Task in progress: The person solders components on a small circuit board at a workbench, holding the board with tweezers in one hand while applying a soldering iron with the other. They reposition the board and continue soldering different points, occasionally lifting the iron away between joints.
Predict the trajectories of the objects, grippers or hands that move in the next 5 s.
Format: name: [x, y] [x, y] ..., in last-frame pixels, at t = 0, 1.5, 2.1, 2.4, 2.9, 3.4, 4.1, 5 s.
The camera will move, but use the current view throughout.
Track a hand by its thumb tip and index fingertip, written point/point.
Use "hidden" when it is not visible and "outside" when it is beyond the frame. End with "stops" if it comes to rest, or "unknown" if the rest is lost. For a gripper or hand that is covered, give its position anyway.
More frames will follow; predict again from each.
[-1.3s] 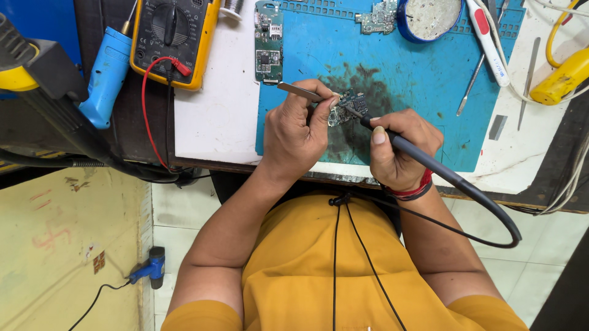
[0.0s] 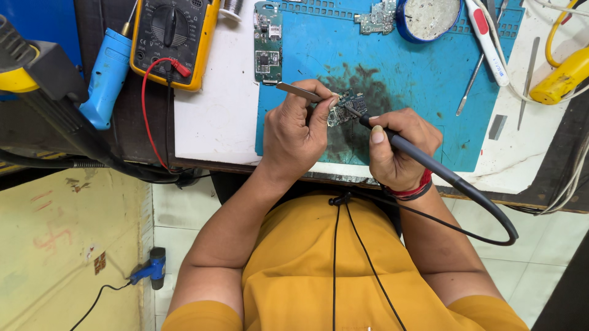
dark grey soldering iron: [413, 152] [396, 161] [401, 160] [396, 159] [389, 165] [398, 148] [387, 138] [401, 160]
left hand: [334, 98]/[326, 97] [334, 97]/[324, 91] [333, 95]/[323, 90] [332, 95]/[323, 90] [331, 93]/[323, 87] stops
right hand: [377, 124]/[377, 123] [364, 130]/[364, 122] [372, 131]/[373, 129] [367, 131]/[369, 127] [361, 133]/[358, 123] [374, 110]/[375, 99] [364, 121]/[393, 91] [367, 129]/[372, 128]

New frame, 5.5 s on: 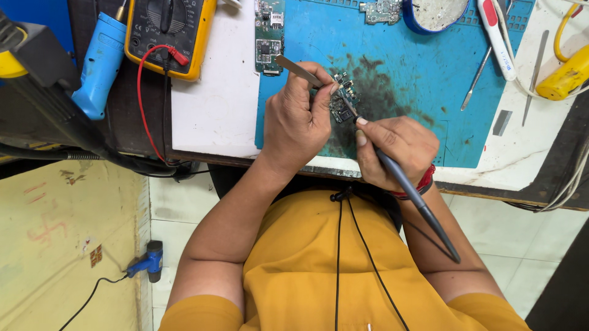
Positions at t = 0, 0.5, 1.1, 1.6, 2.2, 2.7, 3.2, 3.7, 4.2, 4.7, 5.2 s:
dark grey soldering iron: [388, 163] [397, 157] [391, 158] [386, 164] [402, 154] [392, 156] [393, 154] [400, 153] [397, 154] [393, 159] [404, 155]
right hand: [362, 130]/[361, 120] [374, 126]/[374, 113] [366, 129]/[370, 124] [359, 129]/[358, 122] [373, 123]/[376, 116] [366, 125]/[368, 120] [365, 122]/[370, 118] [366, 120]/[369, 114] [357, 126]/[366, 114] [357, 122]/[362, 109] [373, 122]/[378, 121]

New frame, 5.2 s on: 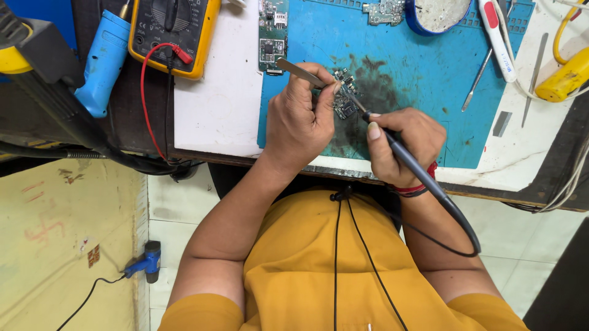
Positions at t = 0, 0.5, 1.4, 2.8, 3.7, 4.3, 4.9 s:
dark grey soldering iron: [405, 155] [396, 154] [394, 155] [394, 155] [382, 144] [408, 157] [406, 156]
right hand: [375, 122]/[379, 121] [368, 122]/[372, 120] [367, 123]/[371, 121] [366, 124]/[371, 122] [357, 109]/[365, 90] [373, 125]/[379, 123] [372, 123]/[376, 123]

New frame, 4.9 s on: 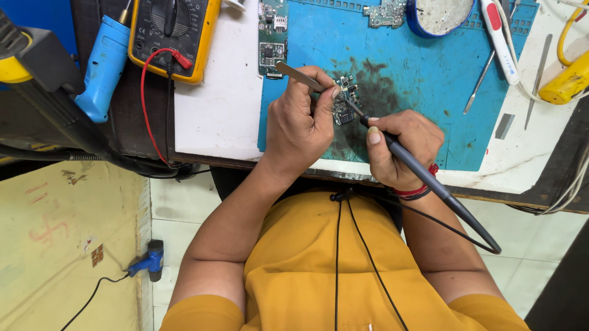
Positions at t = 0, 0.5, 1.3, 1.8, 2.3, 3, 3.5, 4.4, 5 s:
metal tweezers: [306, 80] [306, 80] [306, 80] [306, 79] [305, 77] [287, 79] [265, 21] [279, 25] [294, 98]
dark grey soldering iron: [408, 158] [408, 158] [408, 159] [408, 159] [421, 159] [440, 36] [430, 78] [431, 96] [419, 151]
round blue tin of whitish paste: [441, 11] [441, 11] [441, 11] [441, 11] [441, 11] [428, 13] [344, 19] stops
left hand: [334, 87]/[325, 81] [334, 86]/[325, 82] [334, 86]/[325, 82] [336, 87]/[324, 81] [334, 85]/[323, 80] [323, 81]/[315, 73] [306, 23]/[302, 13] [315, 14]/[309, 12] [325, 95]/[320, 92]
right hand: [373, 125]/[377, 125] [372, 125]/[377, 124] [373, 124]/[378, 127] [373, 125]/[378, 127] [386, 119]/[388, 116] [404, 35]/outside [409, 52]/[440, 9] [412, 86]/[442, 55] [379, 118]/[382, 116]

